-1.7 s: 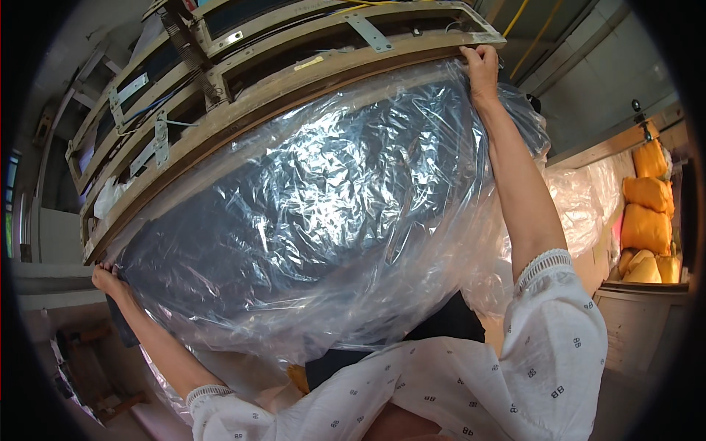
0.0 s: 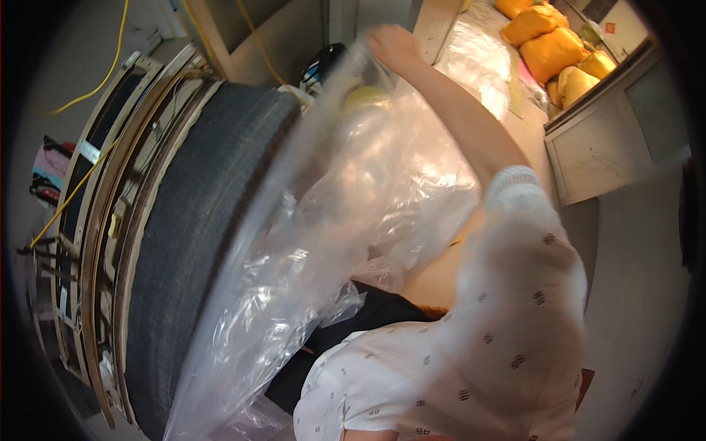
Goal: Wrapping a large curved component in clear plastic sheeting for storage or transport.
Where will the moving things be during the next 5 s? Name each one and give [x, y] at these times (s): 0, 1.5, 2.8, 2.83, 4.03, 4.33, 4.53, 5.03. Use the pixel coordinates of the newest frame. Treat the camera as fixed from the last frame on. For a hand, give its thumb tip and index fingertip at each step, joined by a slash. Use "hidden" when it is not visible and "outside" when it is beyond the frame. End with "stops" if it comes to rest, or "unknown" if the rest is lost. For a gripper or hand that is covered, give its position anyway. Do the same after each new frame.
large clear plastic sheet: [287, 254] [208, 378] [237, 320] [235, 321] [244, 291] [244, 293] [239, 299] [218, 330]
left hand: outside [143, 417]/[145, 417] [143, 418]/[144, 419] [144, 418]/[145, 420] [149, 433]/[150, 435] stops
right hand: [369, 47]/[370, 47] [168, 399]/[165, 389] [353, 229]/[344, 223] [361, 211]/[353, 204] [283, 127]/[295, 137] [285, 149]/[287, 147] [280, 158]/[283, 164] [254, 167]/[266, 165]

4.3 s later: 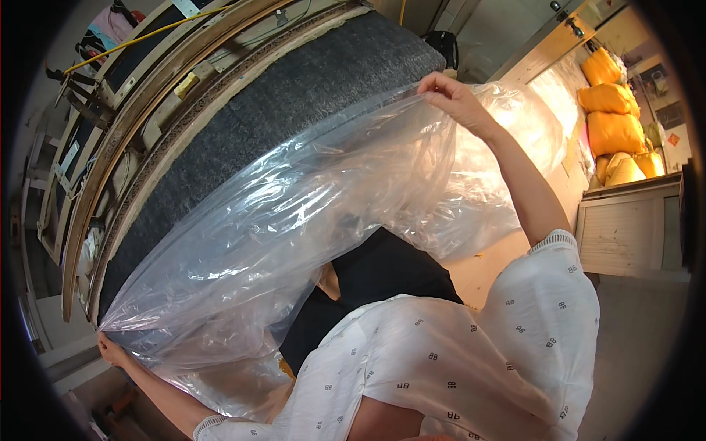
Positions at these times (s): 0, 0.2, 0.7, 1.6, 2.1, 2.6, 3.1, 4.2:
large clear plastic sheet: [298, 215] [287, 219] [255, 243] [244, 212] [288, 209] [302, 223] [271, 206] [259, 205]
left hand: [99, 331]/[99, 333] [97, 335]/[97, 337] [77, 396]/[74, 390] [93, 354]/[92, 347] [104, 352]/[105, 353] [101, 341]/[102, 343] [102, 349]/[102, 346] [101, 331]/[100, 329]
right hand: [426, 96]/[425, 96] [412, 102]/[409, 108] [388, 95]/[397, 100] outside [352, 6]/[352, 4] [436, 165]/[431, 167] [378, 54]/[382, 52] [361, 8]/[362, 7]

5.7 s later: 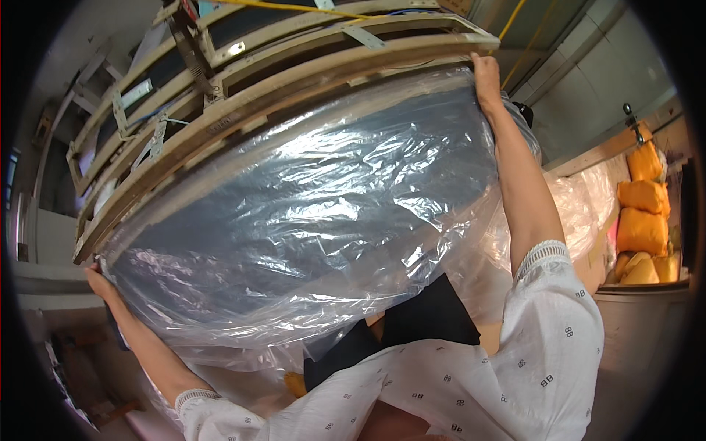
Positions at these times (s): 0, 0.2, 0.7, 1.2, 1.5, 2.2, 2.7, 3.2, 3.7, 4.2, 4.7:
large clear plastic sheet: [320, 209] [312, 214] [388, 252] [421, 270] [427, 280] [388, 231] [289, 264] [271, 286] [289, 259] [261, 276] [361, 305]
left hand: [89, 265]/[96, 262] [75, 284]/[79, 282] [401, 163]/[373, 116] [165, 328]/[167, 318] [124, 336]/[126, 328] [122, 329]/[125, 329] [134, 262]/[133, 260] [137, 244]/[134, 244] [129, 245]/[127, 245] [134, 247]/[133, 246] [131, 251]/[130, 250]
right hand: [472, 54]/[475, 63] [464, 84]/[472, 86] [505, 161]/[510, 164] [485, 249]/[484, 248] [537, 226]/[536, 225] [488, 95]/[498, 93] [500, 88]/[511, 85] [185, 284]/[188, 259] [189, 279]/[199, 261] [176, 273]/[180, 274] [647, 344]/[663, 304]

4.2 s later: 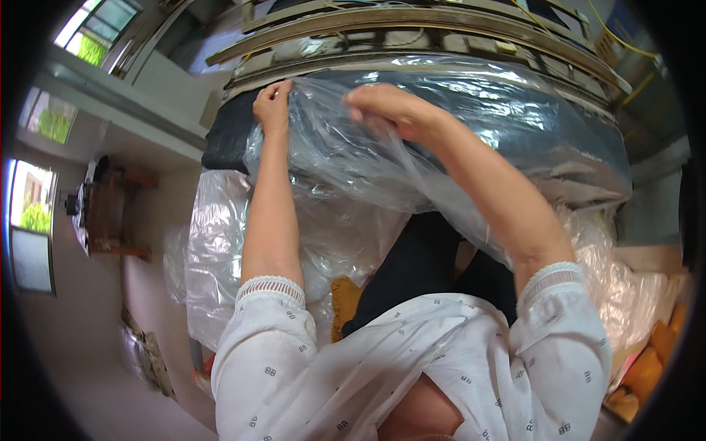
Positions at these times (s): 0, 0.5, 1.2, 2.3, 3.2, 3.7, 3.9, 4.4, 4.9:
large clear plastic sheet: [403, 160] [519, 184] [493, 182] [469, 188] [454, 161] [460, 150] [467, 149] [464, 141] [442, 184]
left hand: [287, 83]/[283, 84] [277, 88]/[273, 89] [223, 127]/[220, 129] [156, 215]/[157, 210] [215, 112]/[215, 112] [229, 86]/[227, 91] [220, 90]/[219, 95] [214, 94]/[214, 97] [119, 202]/[121, 199]

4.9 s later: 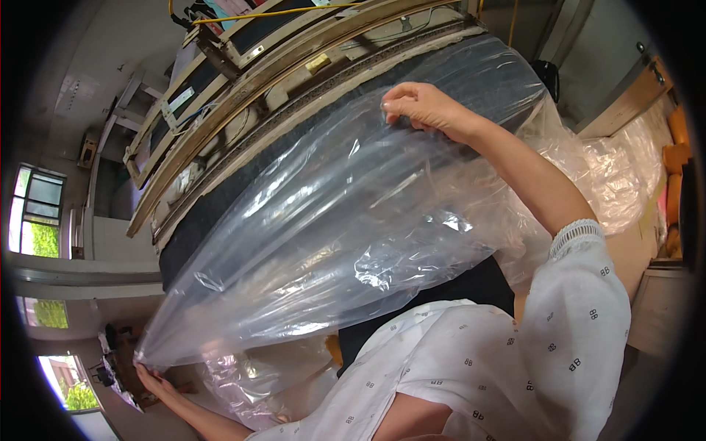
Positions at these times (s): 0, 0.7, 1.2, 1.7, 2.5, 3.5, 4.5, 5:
large clear plastic sheet: [347, 226] [426, 230] [454, 205] [474, 184] [431, 208] [366, 181] [278, 249] [356, 189]
left hand: [135, 362]/[136, 358] [338, 198]/[329, 174] [387, 141]/[383, 132] [396, 131]/[401, 126] [145, 260]/[142, 257] [149, 282]/[151, 284] [166, 241]/[173, 242] [160, 244]/[160, 244]
right hand: [392, 103]/[391, 101] [397, 154]/[393, 139] [418, 163]/[405, 142] [449, 139]/[421, 137] [574, 167]/[572, 164] [485, 49]/[482, 40] [303, 255]/[313, 257] [420, 219]/[401, 205]

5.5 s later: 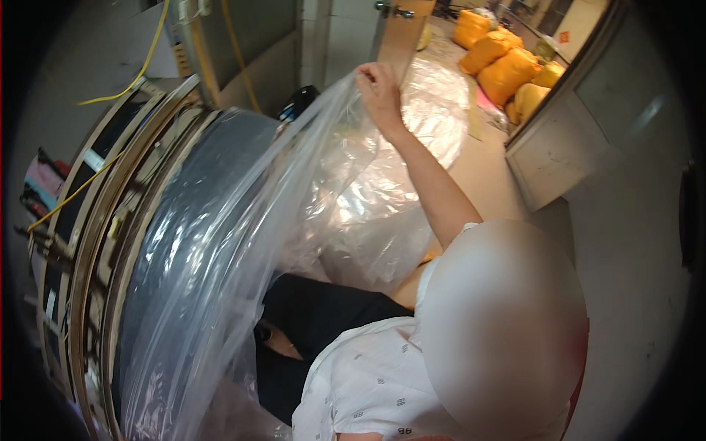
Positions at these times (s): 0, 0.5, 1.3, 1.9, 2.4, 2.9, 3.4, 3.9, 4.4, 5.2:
large clear plastic sheet: [237, 243] [238, 271] [206, 294] [216, 311] [212, 313] [172, 325] [180, 349] [181, 322] [177, 313] [196, 279]
right hand: [359, 79]/[356, 73] [344, 66]/[339, 57] [285, 112]/[299, 98] [212, 193]/[199, 167] [201, 198]/[194, 189] [168, 128]/[164, 128] [207, 111]/[209, 109] [199, 116]/[209, 104] [198, 107]/[207, 105] [221, 170]/[214, 147]

